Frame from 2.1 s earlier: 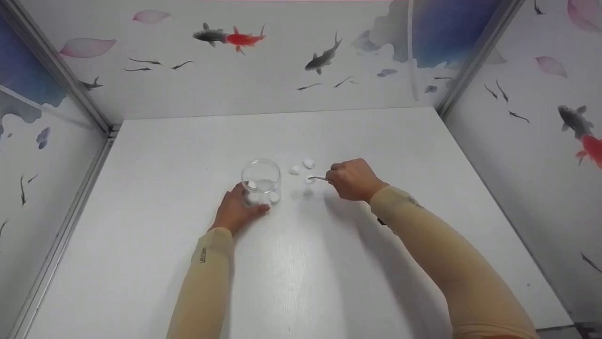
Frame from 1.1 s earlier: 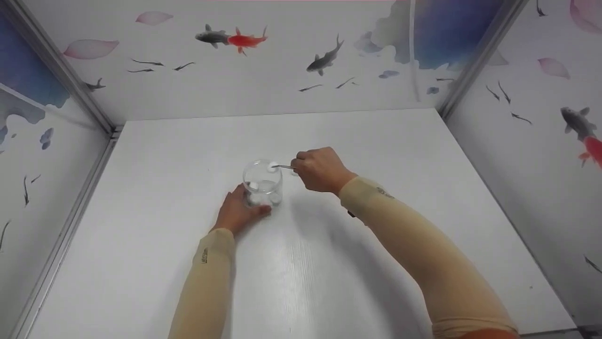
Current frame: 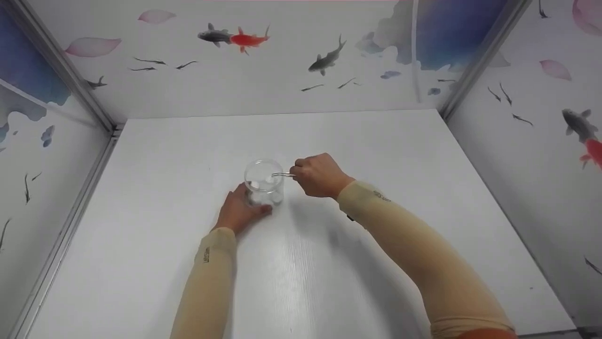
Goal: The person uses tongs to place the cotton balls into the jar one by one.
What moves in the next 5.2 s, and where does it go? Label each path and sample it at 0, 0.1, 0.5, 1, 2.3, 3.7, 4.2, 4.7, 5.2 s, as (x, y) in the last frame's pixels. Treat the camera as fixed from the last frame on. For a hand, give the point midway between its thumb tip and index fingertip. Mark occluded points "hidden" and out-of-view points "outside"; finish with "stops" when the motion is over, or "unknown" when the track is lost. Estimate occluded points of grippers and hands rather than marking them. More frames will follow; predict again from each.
metal tweezers: (285, 175) (285, 175) (289, 171) (310, 167) (326, 165) (319, 167) (324, 165) (324, 167) (319, 169)
right hand: (299, 177) (298, 177) (304, 174) (324, 170) (339, 169) (334, 171) (336, 168) (337, 171) (332, 173)

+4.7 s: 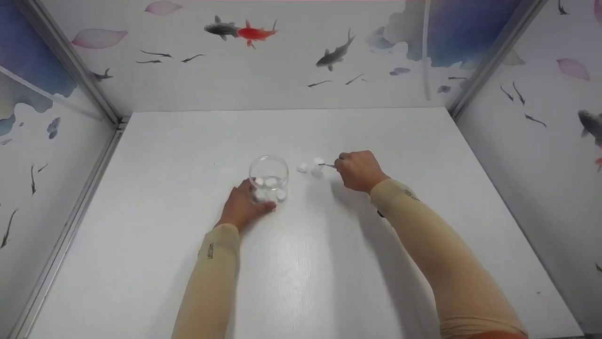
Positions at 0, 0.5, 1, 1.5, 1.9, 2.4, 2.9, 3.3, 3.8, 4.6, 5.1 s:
metal tweezers: (329, 165) (324, 166) (316, 160) (295, 164) (290, 171) (298, 165) (312, 164) (318, 168) (323, 171) (321, 170) (318, 167)
white cotton ball: (319, 163) (313, 164) (303, 158) (281, 161) (274, 180) hidden hidden hidden hidden hidden hidden
right hand: (343, 169) (338, 171) (330, 164) (309, 166) (305, 173) (312, 169) (326, 168) (331, 171) (337, 175) (336, 175) (330, 171)

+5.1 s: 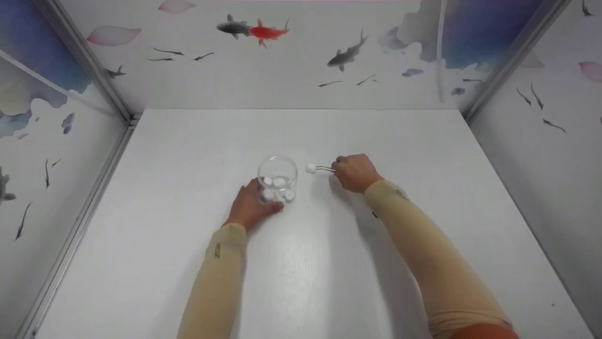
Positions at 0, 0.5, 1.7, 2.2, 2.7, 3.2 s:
metal tweezers: (326, 169) (324, 167) (326, 169) (310, 162) (300, 174) (326, 171)
white cotton ball: (310, 169) (310, 169) (314, 166) (296, 159) (283, 178) hidden
right hand: (339, 173) (336, 172) (340, 174) (324, 166) (314, 177) (339, 177)

